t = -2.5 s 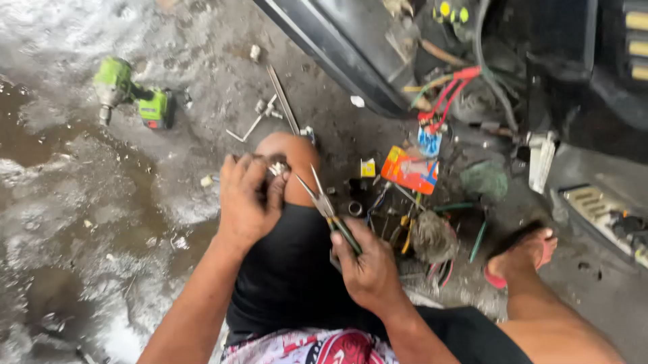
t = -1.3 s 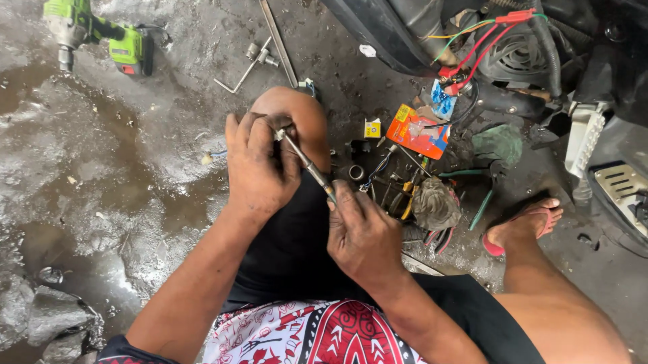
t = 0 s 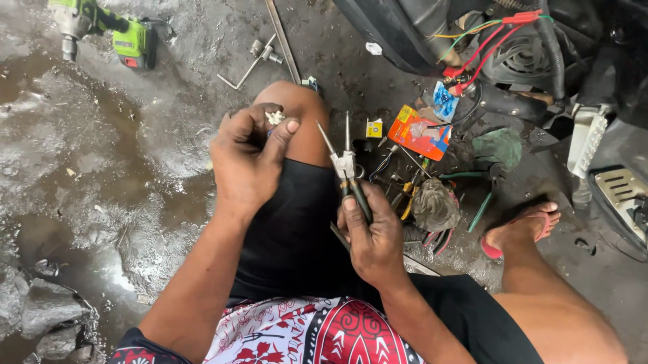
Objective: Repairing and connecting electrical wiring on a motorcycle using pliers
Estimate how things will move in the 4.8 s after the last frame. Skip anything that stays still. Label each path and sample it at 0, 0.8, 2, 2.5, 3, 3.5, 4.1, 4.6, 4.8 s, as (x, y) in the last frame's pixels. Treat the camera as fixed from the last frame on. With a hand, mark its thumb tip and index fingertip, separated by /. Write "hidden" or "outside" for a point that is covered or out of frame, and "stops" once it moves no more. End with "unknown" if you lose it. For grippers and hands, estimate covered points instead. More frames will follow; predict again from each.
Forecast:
green-handled long-nose pliers: (344, 167) (334, 168) (314, 164) (312, 174) (314, 174) (316, 172) (316, 174) (333, 182) (339, 189)
small white switch part with wire: (274, 117) (266, 108) (273, 133) (270, 139) (269, 139) (272, 137) (275, 138) (305, 141) (312, 141)
left hand: (295, 121)/(274, 134) (280, 114)/(264, 98) (286, 138)/(273, 135) (281, 144)/(268, 138) (280, 145)/(270, 138) (285, 146)/(272, 138) (282, 146)/(273, 135) (306, 146)/(295, 125) (314, 149)/(302, 127)
right hand: (353, 198)/(340, 193) (344, 200)/(334, 188) (325, 193)/(322, 177) (327, 200)/(321, 184) (329, 201)/(323, 185) (330, 197)/(327, 181) (333, 198)/(330, 182) (345, 221)/(357, 196) (348, 221)/(354, 203)

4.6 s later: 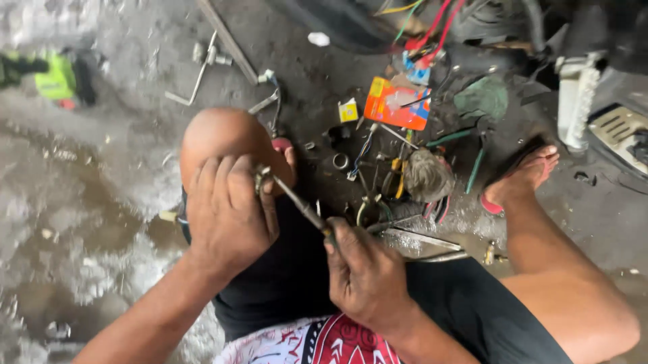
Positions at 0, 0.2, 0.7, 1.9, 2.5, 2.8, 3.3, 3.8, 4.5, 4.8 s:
green-handled long-nose pliers: (307, 210) (316, 213) (298, 206) (316, 214) (344, 195) (300, 141) (283, 133) (303, 132) (453, 186) (408, 194)
small white switch part with wire: (263, 175) (272, 172) (248, 170) (249, 197) (247, 209) (257, 214) (257, 216) (256, 204) (330, 96) (304, 210)
left hand: (265, 183)/(248, 159) (275, 181)/(257, 158) (252, 178)/(236, 157) (252, 199)/(240, 176) (247, 214)/(248, 191) (260, 218)/(261, 197) (257, 214)/(261, 203) (266, 211)/(259, 192) (342, 112)/(323, 83) (302, 224)/(296, 191)
right hand: (329, 248)/(335, 221) (333, 246)/(335, 225) (314, 237)/(316, 216) (320, 239)/(321, 217) (327, 237)/(324, 215) (275, 224)/(290, 171) (274, 218)/(276, 170) (288, 216)/(294, 167) (469, 186)/(459, 173) (426, 213)/(423, 193)

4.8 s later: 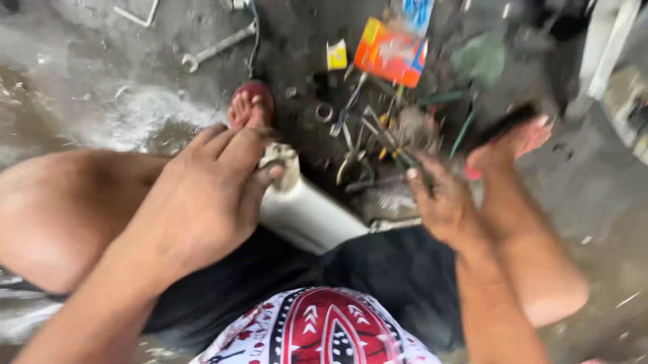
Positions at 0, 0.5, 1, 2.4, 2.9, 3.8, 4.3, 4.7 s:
green-handled long-nose pliers: (395, 152) (336, 220) (328, 217) (373, 202) (410, 222) (346, 247) (354, 275) (320, 254)
small white switch part with wire: (275, 155) (298, 194) (298, 197) (301, 203) (313, 202) (275, 269) (169, 292) (200, 236)
left hand: (272, 171)/(268, 131) (307, 199)/(302, 189) (304, 200)/(298, 192) (298, 209)/(300, 210) (318, 213)/(317, 209) (280, 287)/(280, 269) (165, 300)/(145, 279) (195, 249)/(190, 224)
right hand: (412, 173)/(411, 152) (350, 252)/(351, 226) (340, 241)/(337, 217) (386, 238)/(404, 213) (412, 274)/(427, 242) (367, 303)/(350, 270) (357, 319)/(339, 304) (336, 299)/(324, 283)

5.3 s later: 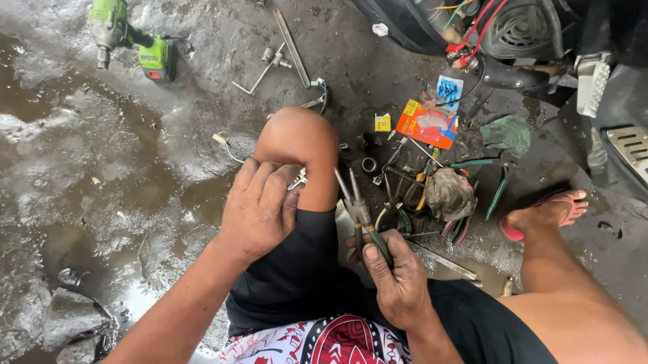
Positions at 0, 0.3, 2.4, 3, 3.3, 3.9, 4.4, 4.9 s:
green-handled long-nose pliers: (359, 212) (359, 207) (597, 231) (500, 197) (490, 195) (448, 198) (451, 187) (458, 190)
small white switch part with wire: (299, 179) (304, 179) hidden (387, 82) (388, 81) (413, 208) (422, 193) (431, 198)
left hand: (295, 188)/(293, 172) (300, 189)/(299, 171) (346, 44)/(344, 45) (403, 89)/(386, 100) (401, 89)/(379, 99) (430, 219)/(424, 216) (431, 204)/(425, 201) (323, 132)/(323, 128)
right hand: (369, 248)/(353, 243) (368, 243)/(356, 239) (584, 260)/(564, 270) (488, 225)/(490, 235) (480, 222)/(474, 226) (425, 237)/(436, 216) (425, 215)/(434, 209) (433, 215)/(443, 212)

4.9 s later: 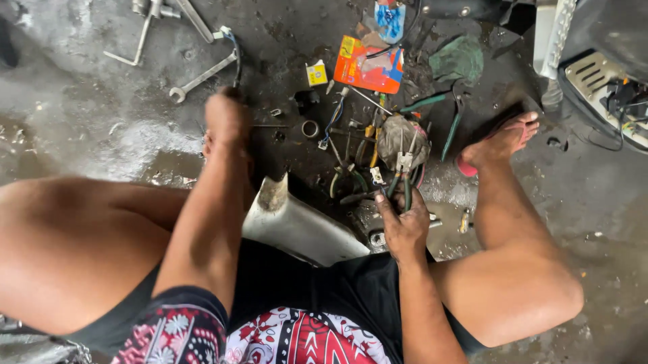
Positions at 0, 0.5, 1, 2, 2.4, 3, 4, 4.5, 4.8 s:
green-handled long-nose pliers: (404, 162) (424, 157) (425, 156) (429, 165) (433, 173) (430, 169) (428, 172) (486, 219) (531, 256)
small white switch part with wire: (377, 176) (400, 167) (397, 168) (400, 175) (402, 177) (405, 181) (404, 188) (417, 249) (427, 264)
black switch with wire harness and white plugs: (237, 63) (237, 75) (300, 89) (423, 172) (431, 202) (410, 211) (453, 234) (437, 234) (441, 257)
left hand: (245, 105)/(244, 99) (242, 103)/(234, 103) (312, 118)/(301, 100) (417, 227)/(424, 179) (412, 189)/(420, 184) (395, 179)/(399, 188) (431, 230)/(451, 220) (415, 240)/(443, 219) (424, 257)/(461, 233)
right hand: (381, 196)/(392, 188) (404, 189)/(418, 181) (401, 188)/(412, 185) (404, 195)/(415, 196) (407, 203)/(417, 203) (408, 201)/(420, 199) (405, 200)/(418, 197) (448, 250)/(465, 234) (455, 266)/(486, 251)

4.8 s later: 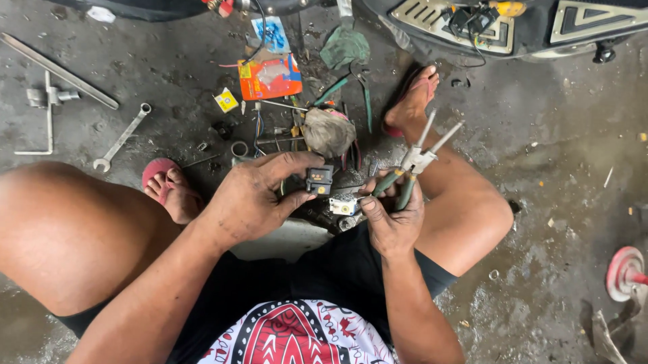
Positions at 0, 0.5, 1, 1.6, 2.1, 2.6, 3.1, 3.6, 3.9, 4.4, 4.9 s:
green-handled long-nose pliers: (416, 161) (414, 157) (428, 152) (352, 126) (334, 127) (326, 110) (330, 120) stops
black switch with wire harness and white plugs: (318, 181) (325, 193) (321, 191) (238, 122) (230, 121) (243, 127) (259, 132) (198, 134) (187, 126) (212, 133) (222, 123)
left hand: (317, 192)/(327, 156) (319, 207)/(329, 169) (318, 204)/(326, 164) (229, 116)/(218, 111) (207, 107)/(216, 120) (216, 109)/(227, 117) (240, 119)/(228, 107) (193, 116)/(172, 79) (179, 116)/(169, 93) (205, 131)/(185, 114) (217, 125)/(196, 110)
right hand: (364, 196)/(384, 174) (358, 199)/(374, 172) (376, 190)/(388, 165) (349, 136)/(358, 135) (334, 139)/(349, 131) (313, 118)/(322, 114) (295, 190)/(285, 179) (286, 165)/(299, 158) (283, 167)/(298, 157) (354, 153)/(358, 149) (337, 163)/(357, 151)

